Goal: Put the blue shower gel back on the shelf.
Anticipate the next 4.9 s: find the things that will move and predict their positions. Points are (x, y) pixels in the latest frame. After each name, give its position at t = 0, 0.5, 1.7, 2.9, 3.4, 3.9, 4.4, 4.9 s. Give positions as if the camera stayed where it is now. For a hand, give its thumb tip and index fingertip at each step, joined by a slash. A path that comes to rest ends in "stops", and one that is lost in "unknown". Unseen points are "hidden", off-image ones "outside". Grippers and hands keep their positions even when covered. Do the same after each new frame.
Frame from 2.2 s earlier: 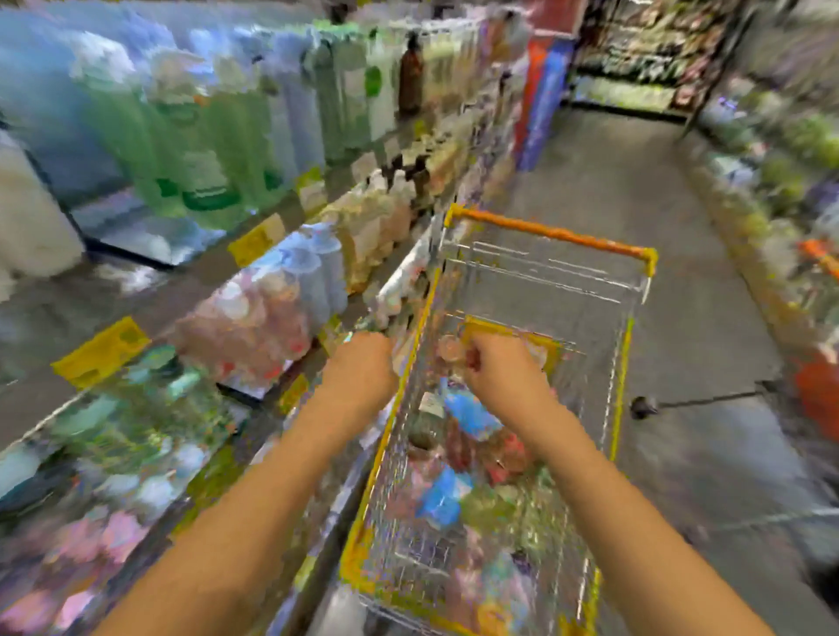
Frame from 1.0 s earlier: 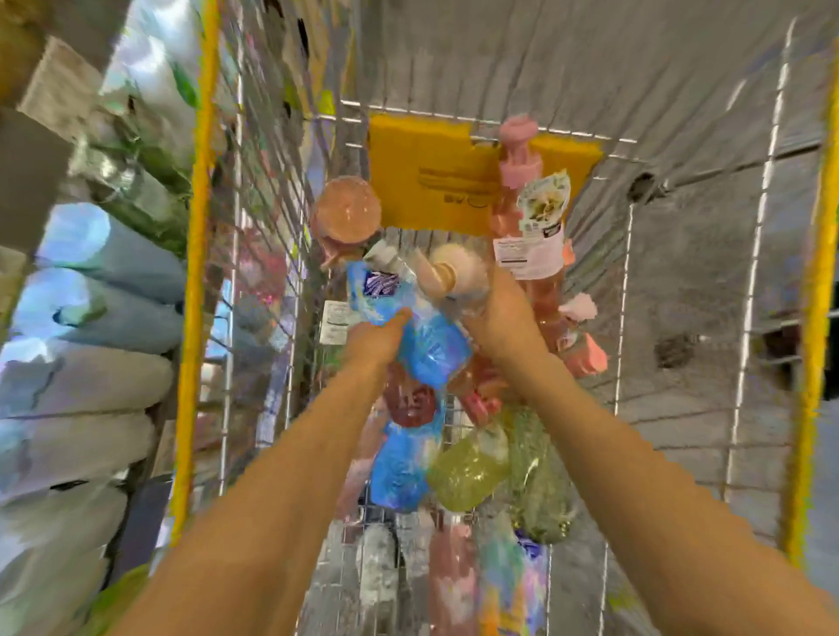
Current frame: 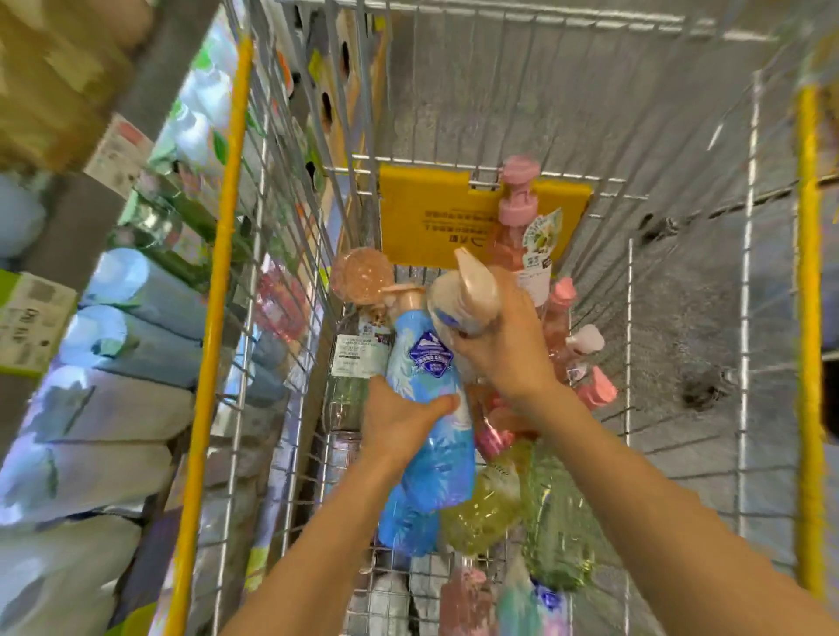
blue pump bottle of shower gel: (430, 407) (279, 428) hidden hidden hidden hidden hidden hidden
pastel multicolour pump bottle: (461, 308) (505, 312) hidden hidden hidden hidden hidden hidden
left hand: (463, 398)/(425, 378) (335, 418)/(277, 341) unknown
right hand: (442, 325)/(470, 271) (533, 433)/(556, 260) unknown

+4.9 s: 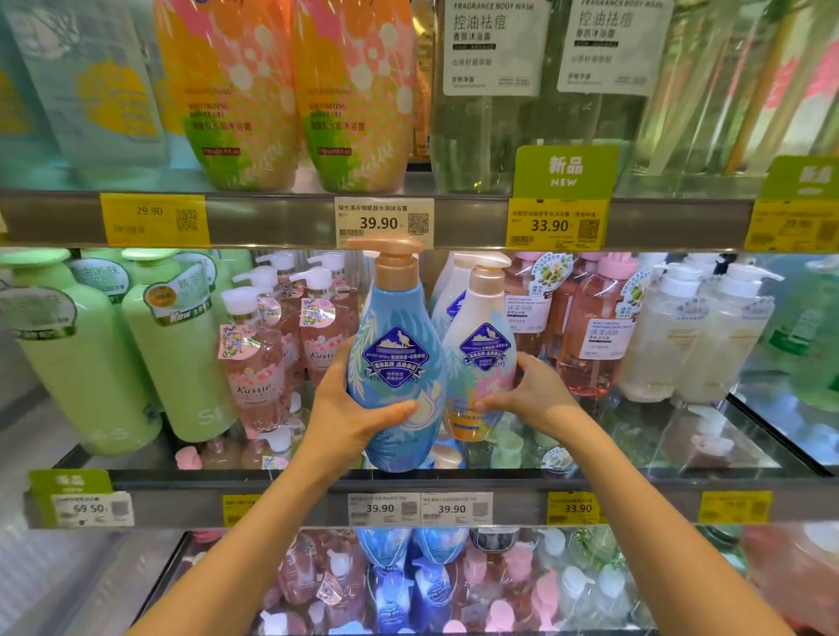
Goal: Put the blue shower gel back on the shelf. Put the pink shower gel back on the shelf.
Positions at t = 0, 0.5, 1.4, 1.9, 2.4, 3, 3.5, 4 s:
blue pump bottle of shower gel: (397, 371) (392, 390) (383, 630) (413, 601) (418, 585) (446, 558) stops
left hand: (411, 406)/(386, 344) (410, 424)/(384, 355) outside/(381, 571) outside/(406, 560) (417, 624)/(406, 560) (441, 595)/(424, 552) (434, 605)/(416, 575) outside
right hand: (472, 410)/(486, 372) (464, 414)/(482, 370) outside/(405, 562) (419, 629)/(426, 568) (419, 634)/(438, 569) (450, 607)/(461, 557) (470, 617)/(482, 583) outside

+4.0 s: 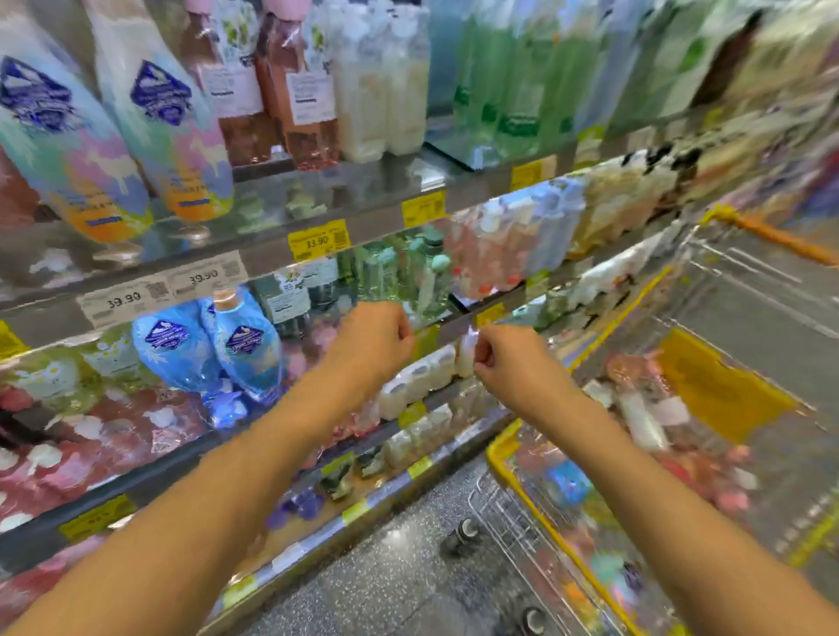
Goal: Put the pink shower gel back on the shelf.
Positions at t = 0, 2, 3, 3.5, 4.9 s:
round peach bottle with pink pump: (627, 371) (632, 367) (722, 303) (737, 185) (232, 343)
clear pink pump bottle with white label: hidden (661, 396) (761, 347) (787, 243) (464, 262)
left hand: (402, 330)/(399, 342) (637, 361)/(641, 366) (715, 315)/(721, 322) (744, 227)/(721, 199) (379, 468)/(187, 197)
right hand: (479, 354)/(476, 358) (646, 405)/(679, 400) (750, 346)/(768, 339) (777, 225)/(805, 218) (449, 260)/(465, 170)

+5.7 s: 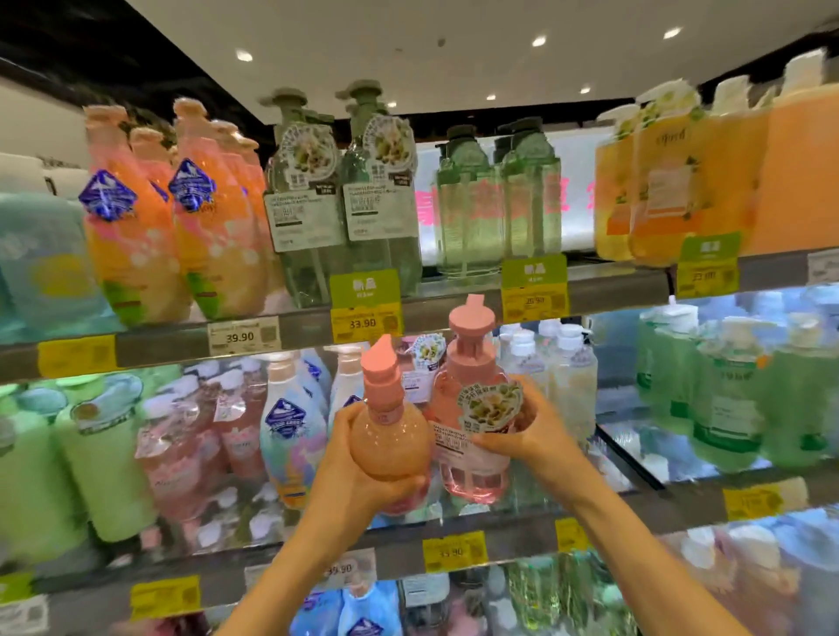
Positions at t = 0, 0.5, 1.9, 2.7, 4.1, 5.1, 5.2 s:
round peach bottle with pink pump: (389, 439) (384, 457) (396, 467) (397, 465) (379, 453) outside outside
clear pink pump bottle with white label: (472, 417) (450, 436) (431, 407) (422, 393) (426, 407) stops
left hand: (424, 485)/(379, 408) (416, 495)/(373, 432) (430, 494)/(375, 450) (430, 495)/(373, 451) (411, 508)/(364, 435) outside outside
right hand: (472, 445)/(481, 389) (447, 462)/(459, 416) (430, 456)/(460, 437) (427, 433)/(451, 449) (376, 492)/(390, 436) outside outside

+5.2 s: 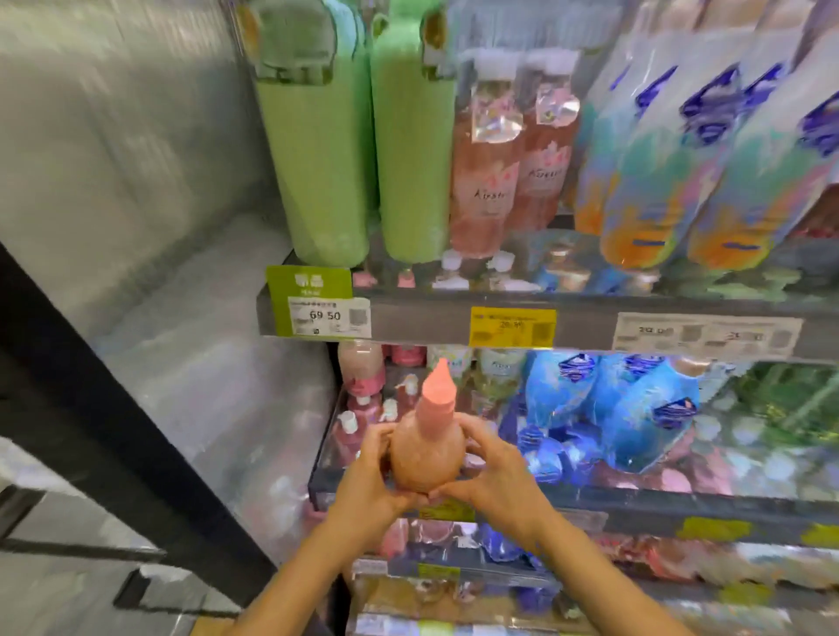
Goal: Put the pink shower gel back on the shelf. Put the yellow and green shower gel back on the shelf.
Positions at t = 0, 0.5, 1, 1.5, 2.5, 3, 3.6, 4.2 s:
round peach bottle with pink pump: (429, 446) (412, 429) (411, 413) (403, 369) (403, 353) (408, 363) stops
left hand: (442, 503)/(408, 436) (424, 472)/(398, 415) (412, 455)/(393, 413) (407, 403)/(396, 392) (405, 385)/(403, 402) (465, 450)/(466, 453) unknown
right hand: (436, 502)/(440, 427) (418, 470)/(418, 415) (414, 457)/(432, 425) (412, 399)/(421, 404) (420, 390)/(418, 403) (552, 459)/(539, 451) unknown

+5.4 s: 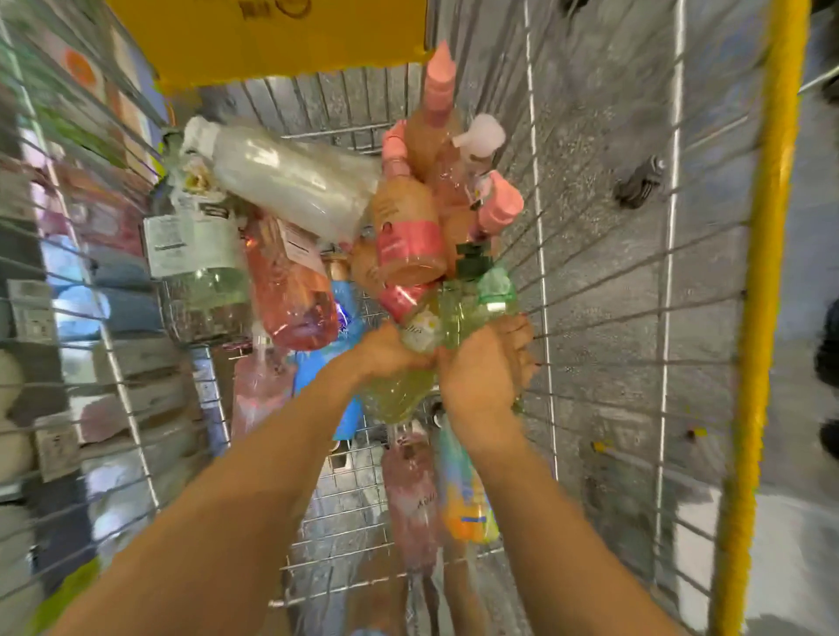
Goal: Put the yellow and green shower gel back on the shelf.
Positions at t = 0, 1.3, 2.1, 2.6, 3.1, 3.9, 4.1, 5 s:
green shower gel bottle: (477, 321) hidden hidden hidden hidden hidden hidden outside

